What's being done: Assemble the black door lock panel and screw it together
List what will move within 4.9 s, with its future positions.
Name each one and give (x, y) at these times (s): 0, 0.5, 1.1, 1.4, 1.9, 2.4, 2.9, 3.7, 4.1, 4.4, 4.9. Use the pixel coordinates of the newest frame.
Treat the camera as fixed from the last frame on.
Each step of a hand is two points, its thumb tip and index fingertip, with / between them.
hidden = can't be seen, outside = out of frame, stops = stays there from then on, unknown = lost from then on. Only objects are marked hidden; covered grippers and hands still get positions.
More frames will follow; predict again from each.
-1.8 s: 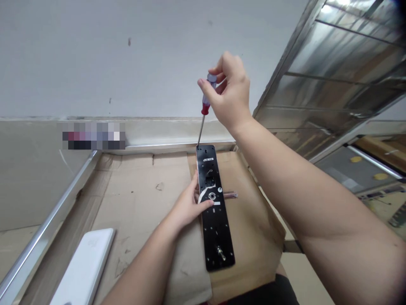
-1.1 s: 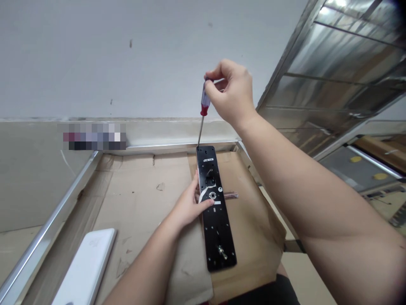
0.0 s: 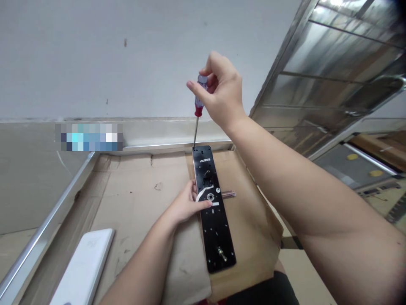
screwdriver with purple and red handle: (199, 110) (199, 109) (200, 110) (200, 110) (200, 109) (202, 109) (199, 109) (201, 109) (201, 109) (202, 110) (211, 111)
right hand: (194, 82)/(208, 84) (197, 83)/(205, 84) (203, 82)/(208, 86) (202, 85)/(204, 83) (200, 84)/(208, 84) (198, 83)/(210, 81) (194, 82)/(204, 82) (200, 86)/(208, 83) (200, 91)/(203, 80) (201, 94)/(205, 80) (210, 91)/(220, 79)

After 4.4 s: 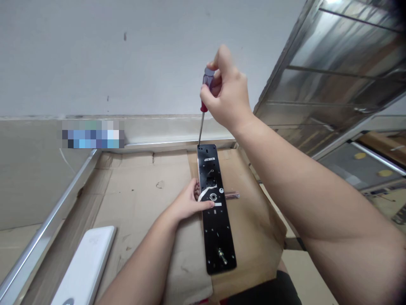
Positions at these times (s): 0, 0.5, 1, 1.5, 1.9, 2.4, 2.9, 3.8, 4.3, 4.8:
screwdriver with purple and red handle: (204, 106) (213, 107) (249, 170) (245, 177) (246, 176) (251, 175) (261, 163) (251, 162) (249, 158) (235, 155)
left hand: (214, 205)/(209, 183) (214, 205)/(209, 184) (213, 203)/(208, 182) (140, 191)/(138, 187) (137, 192)/(135, 191) (139, 189)/(141, 187) (207, 175)/(203, 173) (217, 188)/(213, 183) (213, 181)/(205, 177) (199, 175)/(192, 173)
right hand: (203, 90)/(207, 74) (212, 86)/(223, 73) (250, 141)/(249, 138) (227, 158)/(230, 158) (228, 160)/(232, 157) (236, 157)/(240, 155) (281, 135)/(279, 144) (283, 133)/(275, 146) (285, 129)/(271, 144) (250, 139)/(249, 145)

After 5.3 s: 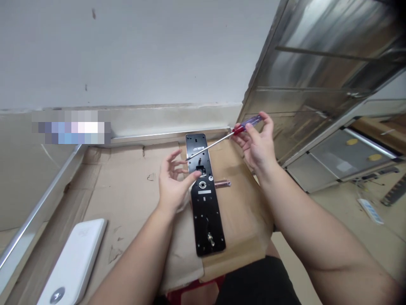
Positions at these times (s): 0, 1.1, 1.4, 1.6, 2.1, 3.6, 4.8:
screwdriver with purple and red handle: (228, 136) (234, 179) (233, 181) (231, 183) (232, 191) (233, 184) (230, 192)
black door lock panel: (204, 192) (199, 181) stops
left hand: (199, 170)/(180, 154) (194, 165)/(192, 165) stops
right hand: (247, 124)/(260, 114) (240, 184)/(268, 156) (237, 187)/(263, 160) (238, 189)/(260, 162) (249, 203)/(261, 189) (268, 179)/(264, 161) (254, 206)/(280, 197)

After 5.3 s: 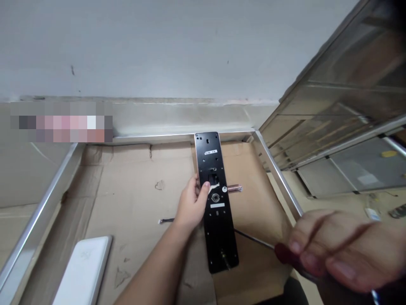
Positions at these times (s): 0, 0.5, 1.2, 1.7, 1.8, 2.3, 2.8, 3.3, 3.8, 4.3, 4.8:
left hand: (208, 183)/(207, 176) (218, 190)/(209, 174) stops

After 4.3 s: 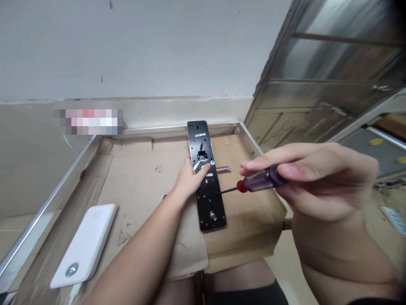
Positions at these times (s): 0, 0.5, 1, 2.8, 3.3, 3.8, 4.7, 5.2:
screwdriver with purple and red handle: (243, 186) (244, 188) (243, 187) (242, 187) (242, 186) (241, 186) (243, 190) (251, 151)
right hand: (271, 190)/(285, 173) (269, 198)/(287, 188) (269, 196)/(287, 189) (264, 192)/(274, 176) unknown

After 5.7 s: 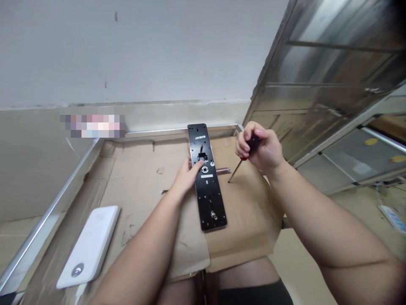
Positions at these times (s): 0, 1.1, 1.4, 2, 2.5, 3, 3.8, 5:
screwdriver with purple and red handle: (244, 155) (239, 158) (242, 163) (272, 217) (257, 207) (235, 204) (239, 197) (247, 204)
right hand: (256, 130)/(253, 138) (251, 127)/(244, 142) (259, 128)/(252, 154) (396, 233)/(319, 237) (343, 205)/(293, 207) (312, 243)/(249, 203) (307, 204)/(268, 190) (314, 194)/(270, 213)

